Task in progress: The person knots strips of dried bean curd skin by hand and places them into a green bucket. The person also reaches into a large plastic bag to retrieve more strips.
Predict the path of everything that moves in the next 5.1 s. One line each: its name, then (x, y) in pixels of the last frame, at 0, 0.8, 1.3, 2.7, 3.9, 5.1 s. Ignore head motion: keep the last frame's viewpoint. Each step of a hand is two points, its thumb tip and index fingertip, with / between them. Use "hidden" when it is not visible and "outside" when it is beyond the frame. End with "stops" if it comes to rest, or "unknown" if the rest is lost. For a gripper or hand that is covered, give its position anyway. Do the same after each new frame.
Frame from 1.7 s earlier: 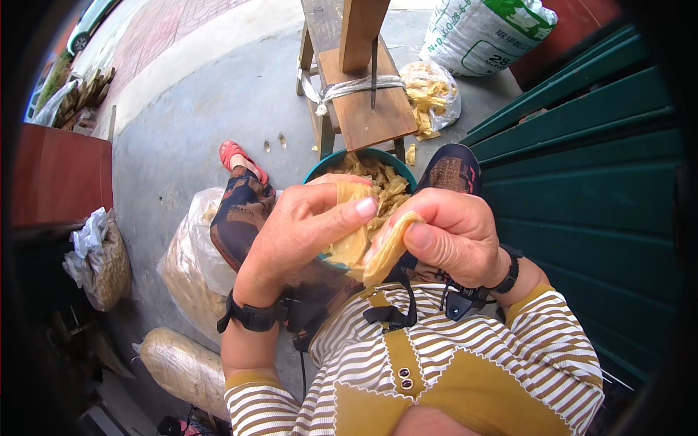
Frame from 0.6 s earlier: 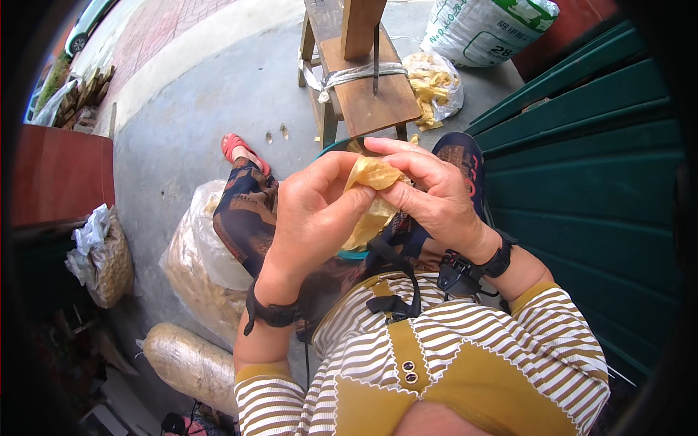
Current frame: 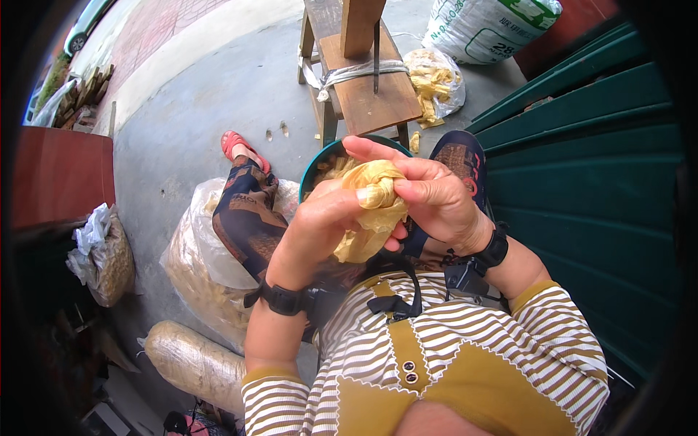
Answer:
yellow strip of dried bean curd skin: (373, 205) (380, 202) (407, 267) (376, 97) (377, 129) (380, 225)
left hand: (356, 186)/(385, 174) (348, 222)/(344, 202) (362, 282)/(371, 269) (355, 102)/(343, 108) (355, 132)/(368, 150) (383, 221)/(381, 182)
right hand: (402, 178)/(358, 170) (426, 179)/(411, 215) (408, 269)/(422, 297) (407, 93)/(407, 102) (380, 148)/(347, 109) (391, 192)/(389, 217)

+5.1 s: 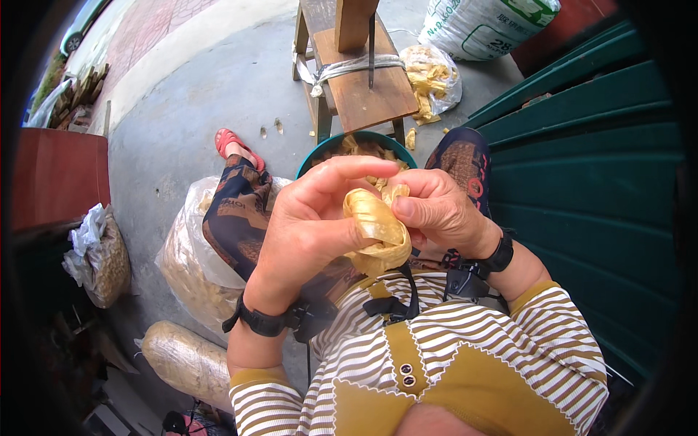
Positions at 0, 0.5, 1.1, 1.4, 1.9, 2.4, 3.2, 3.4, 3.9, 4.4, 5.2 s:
yellow strip of dried bean curd skin: (377, 227) (369, 197) (376, 201) (366, 181) (388, 177) (385, 227) (370, 233) (374, 162) (385, 74) (382, 123) (374, 223)
left hand: (381, 224)/(378, 182) (363, 182)/(357, 172) (357, 181)/(364, 163) (372, 188)/(374, 189) (354, 206)/(356, 199) (358, 235)/(355, 224) (350, 238)/(343, 229) (359, 175)/(349, 171) (326, 74)/(318, 90) (337, 208)/(340, 156) (378, 220)/(374, 182)
right hand: (390, 192)/(387, 218) (391, 174)/(377, 182) (405, 189)/(363, 185) (404, 156)/(400, 168) (418, 170)/(415, 202) (428, 204)/(420, 247) (392, 237)/(407, 238) (407, 155)/(412, 180) (403, 74)/(411, 80) (438, 70)/(416, 87) (389, 189)/(381, 210)

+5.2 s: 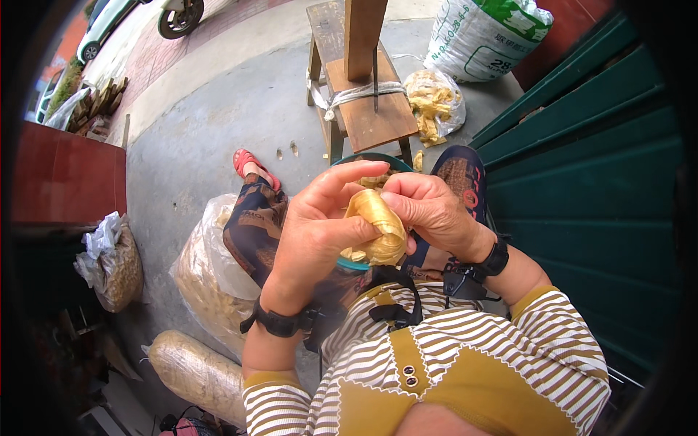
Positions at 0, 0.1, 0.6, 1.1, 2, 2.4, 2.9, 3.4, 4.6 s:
yellow strip of dried bean curd skin: (377, 226) (373, 218) (364, 197) (342, 200) (329, 226) (369, 243) (382, 313) (357, 295) (391, 306)
left hand: (381, 221)/(377, 189) (375, 209)/(365, 185) (352, 182)/(341, 158) (339, 190)/(365, 193) (300, 242)/(303, 236) (346, 260)/(344, 247) (371, 318)/(367, 309) (348, 310)/(344, 277) (381, 321)/(376, 304)
right hand: (391, 197)/(384, 216) (384, 188)/(379, 205) (386, 186)/(347, 170) (361, 181)/(354, 188) (430, 206)/(431, 220) (394, 220)/(384, 235) (381, 318)/(389, 338) (370, 274)/(392, 321) (409, 307)/(427, 313)

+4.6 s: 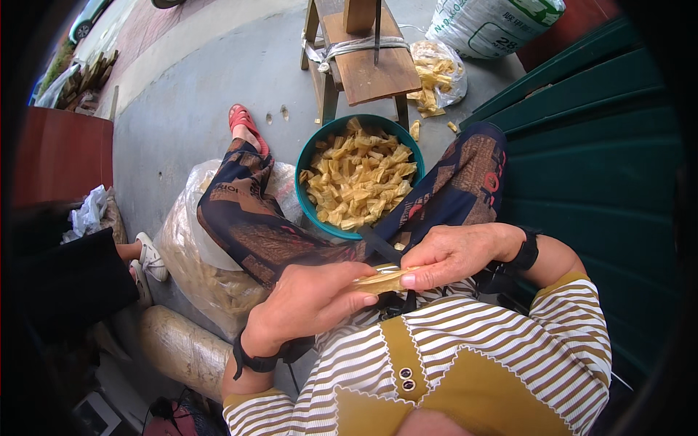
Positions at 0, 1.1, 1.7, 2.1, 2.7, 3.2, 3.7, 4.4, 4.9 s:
yellow strip of dried bean curd skin: (384, 280) (367, 272) (358, 277) (374, 250) (359, 268) (360, 254) (352, 255) (351, 254) (296, 215)
left hand: (372, 297)/(367, 278) (315, 282)/(318, 300) (312, 294)/(322, 305) (336, 294)/(332, 306) (325, 283)/(328, 300) (326, 287)/(331, 299) (326, 285)/(333, 296) (324, 289)/(334, 295) (268, 242)/(297, 215)
right hand: (405, 282)/(424, 290) (416, 261)/(405, 267) (407, 257)/(411, 271) (383, 201)/(380, 197) (371, 247)/(375, 248) (336, 177)/(356, 181) (338, 173)/(341, 179) (342, 190)/(353, 188) (347, 225)/(343, 242)

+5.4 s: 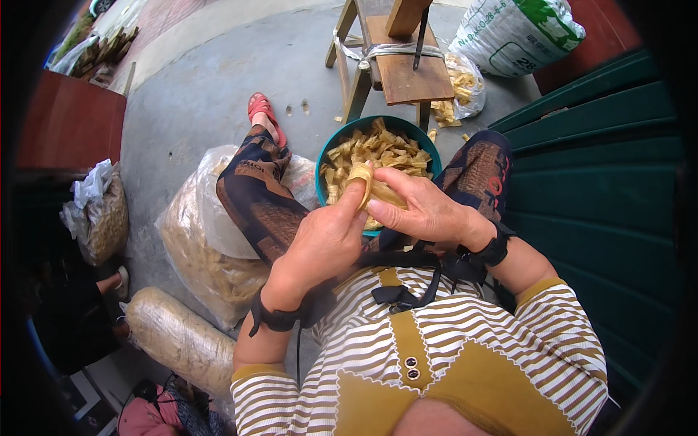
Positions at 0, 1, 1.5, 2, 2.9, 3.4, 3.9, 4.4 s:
yellow strip of dried bean curd skin: (369, 185) (359, 196) (358, 192) (329, 229) (336, 210) (351, 214) (363, 221) (379, 249)
left hand: (362, 213)/(365, 186) (343, 184)/(342, 176) (352, 211)/(349, 182) (310, 239)/(308, 219) (325, 226)/(330, 233) (314, 229)/(318, 231) (356, 183)/(388, 213) (358, 248)/(357, 267)
right hand: (371, 204)/(368, 186) (354, 199)/(353, 211) (356, 199)/(360, 212) (342, 247)/(343, 245) (347, 223)/(365, 215) (392, 219)/(395, 211) (404, 207)/(387, 188) (421, 239)/(406, 224)

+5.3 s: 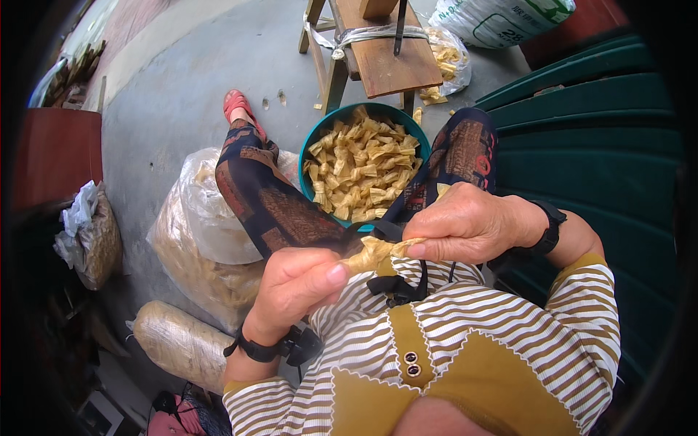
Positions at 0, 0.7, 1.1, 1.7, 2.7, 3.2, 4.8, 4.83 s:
yellow strip of dried bean curd skin: (376, 254) (395, 190) (406, 80) (406, 48) (398, 95) (406, 46) hidden hidden
left hand: (340, 262)/(330, 295) (392, 196)/(378, 204) (381, 84)/(374, 86) (384, 43)/(375, 50) (394, 98)/(383, 81) (392, 47)/(385, 46) (385, 191)/(395, 158) (383, 196)/(395, 165)
right hand: (417, 254)/(415, 246) (413, 206)/(401, 185) (434, 88)/(428, 95) (427, 53)/(433, 64) (437, 94)/(415, 99) (424, 53)/(423, 47) (477, 117)/(476, 114) (479, 120)/(478, 117)

